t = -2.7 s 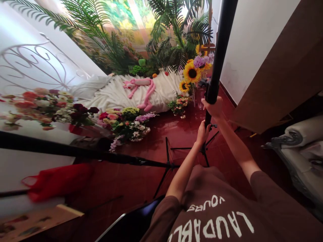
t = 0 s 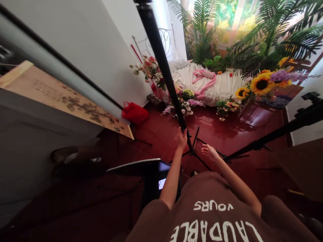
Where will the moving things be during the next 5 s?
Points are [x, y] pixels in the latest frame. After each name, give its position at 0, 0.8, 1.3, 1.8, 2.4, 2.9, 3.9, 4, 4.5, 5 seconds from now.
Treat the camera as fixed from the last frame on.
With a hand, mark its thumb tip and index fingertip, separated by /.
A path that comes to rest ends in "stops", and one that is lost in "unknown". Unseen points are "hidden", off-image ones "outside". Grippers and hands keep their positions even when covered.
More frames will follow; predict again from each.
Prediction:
black light stand with cable: [263, 141] [263, 141] [263, 141] [263, 141] [263, 141] [263, 141] [292, 118] [291, 118] [292, 118] [305, 115]
black light stand: [173, 94] [176, 97] [175, 96] [175, 95] [176, 98] [175, 104] stops
left hand: [185, 129]/[185, 128] [185, 130]/[185, 128] [184, 125]/[184, 123] [180, 115]/[181, 114] [182, 125]/[181, 119] [208, 148]/[206, 142] [263, 143]/[263, 140] stops
right hand: [205, 145]/[203, 146] [187, 138]/[191, 139] [187, 139]/[193, 140] [189, 132]/[189, 141] [190, 136]/[192, 137] [225, 144]/[222, 146] [267, 146]/[270, 151] [267, 148]/[270, 150] [269, 150]/[272, 147] [306, 107]/[322, 99]

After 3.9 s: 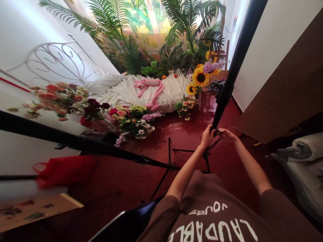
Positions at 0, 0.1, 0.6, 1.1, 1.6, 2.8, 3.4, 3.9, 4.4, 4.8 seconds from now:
black light stand with cable: [224, 99] [223, 100] [223, 100] [225, 97] [223, 103] [222, 105] [221, 106] [211, 131] stops
black light stand: [96, 147] [96, 147] [96, 147] [96, 147] [96, 147] [96, 147] [96, 147] [96, 147] [85, 139] [91, 133]
left hand: [215, 130]/[214, 127] [215, 129]/[214, 127] [215, 130]/[215, 127] [215, 130]/[215, 126] [214, 132]/[214, 127] [215, 131]/[214, 127] [208, 138]/[208, 135] [142, 165]/[148, 164] [135, 159]/[139, 155] [135, 159]/[138, 156]
right hand: [219, 130]/[223, 133] [219, 132]/[223, 132] [221, 133]/[222, 129] [216, 95]/[223, 83] [210, 118]/[216, 111] [223, 129]/[222, 131] [221, 129]/[220, 137] [198, 154]/[200, 161] [166, 159]/[170, 165] [144, 159]/[152, 164]

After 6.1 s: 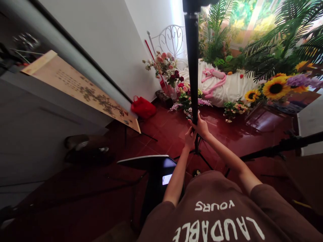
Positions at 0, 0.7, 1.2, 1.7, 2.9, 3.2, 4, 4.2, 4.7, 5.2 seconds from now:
black light stand with cable: [275, 149] [275, 149] [275, 149] [275, 149] [321, 129] [319, 130] outside outside outside [320, 129]
left hand: [197, 129]/[196, 126] [197, 129]/[196, 126] [197, 129]/[196, 126] [205, 144]/[203, 141] [279, 152]/[279, 147] stops
right hand: [188, 118]/[193, 113] [199, 137]/[203, 138] [200, 134]/[202, 139] [224, 151]/[226, 152] [281, 158]/[284, 158] [280, 157]/[278, 158] [290, 132]/[282, 137] [306, 123]/[295, 128] [289, 158]/[291, 150] [289, 160]/[287, 152]

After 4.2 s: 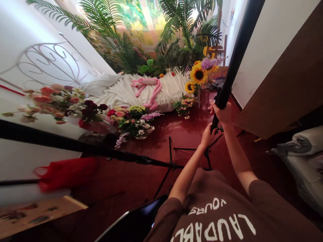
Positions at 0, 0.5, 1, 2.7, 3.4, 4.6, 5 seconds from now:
black light stand with cable: [223, 98] [224, 98] [224, 98] [212, 130] stops
black light stand: [93, 149] [93, 149] [93, 149] [93, 149] [80, 146] [76, 141] [68, 142]
left hand: [216, 129]/[214, 123] [215, 129]/[215, 124] [215, 129]/[215, 124] [138, 167]/[139, 162] [138, 159]/[140, 157] [143, 158]/[140, 154] [139, 159]/[139, 155]
right hand: [210, 101]/[209, 107] [221, 131]/[220, 123] [223, 130]/[221, 125] [204, 148]/[201, 151] [146, 160]/[152, 165] [124, 165]/[129, 159] [99, 161]/[114, 157]

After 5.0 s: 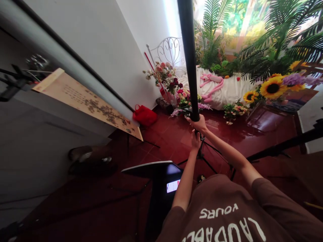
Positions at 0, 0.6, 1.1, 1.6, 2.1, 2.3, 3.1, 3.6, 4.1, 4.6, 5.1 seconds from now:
black light stand with cable: [278, 149] [278, 149] [278, 149] [278, 149] [278, 149] [278, 149] [318, 123] [314, 124] [315, 123] [313, 124] [322, 121]
black light stand: [194, 97] [194, 100] [194, 101] [194, 101] [194, 103] [195, 108] stops
left hand: [198, 132]/[197, 129] [198, 132]/[198, 130] [199, 132]/[198, 131] [199, 132]/[198, 130] [197, 135]/[197, 132] [204, 146]/[202, 144] [277, 148]/[277, 141] [282, 149]/[282, 145] stops
right hand: [187, 118]/[193, 120] [195, 124]/[197, 118] [202, 141]/[204, 137] [201, 138]/[203, 137] [209, 142]/[209, 139] [225, 147]/[226, 143] [289, 152]/[288, 157] [288, 154]/[284, 155] [285, 155]/[290, 156] [305, 141]/outside outside

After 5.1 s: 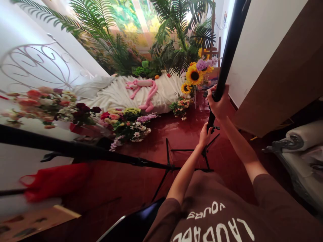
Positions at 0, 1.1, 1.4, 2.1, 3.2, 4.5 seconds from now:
black light stand with cable: [218, 95] [216, 100] [216, 101] [212, 123] stops
black light stand: [88, 152] [88, 152] [88, 152] [88, 152] [66, 143] [58, 150]
left hand: [212, 127]/[211, 123] [212, 128]/[210, 123] [212, 128]/[210, 124] [170, 155]/[172, 156] [130, 163]/[136, 158] [131, 164]/[134, 158]
right hand: [211, 92]/[215, 84] [218, 130]/[219, 124] [217, 124]/[216, 122] [211, 141]/[210, 141] [144, 161]/[147, 165] [46, 159]/[45, 140]

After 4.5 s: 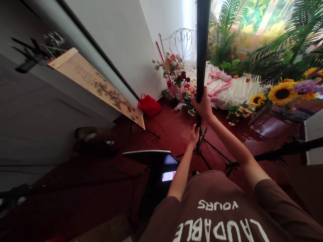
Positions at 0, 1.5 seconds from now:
right hand: [191, 95]/[195, 86] [202, 133]/[204, 137]

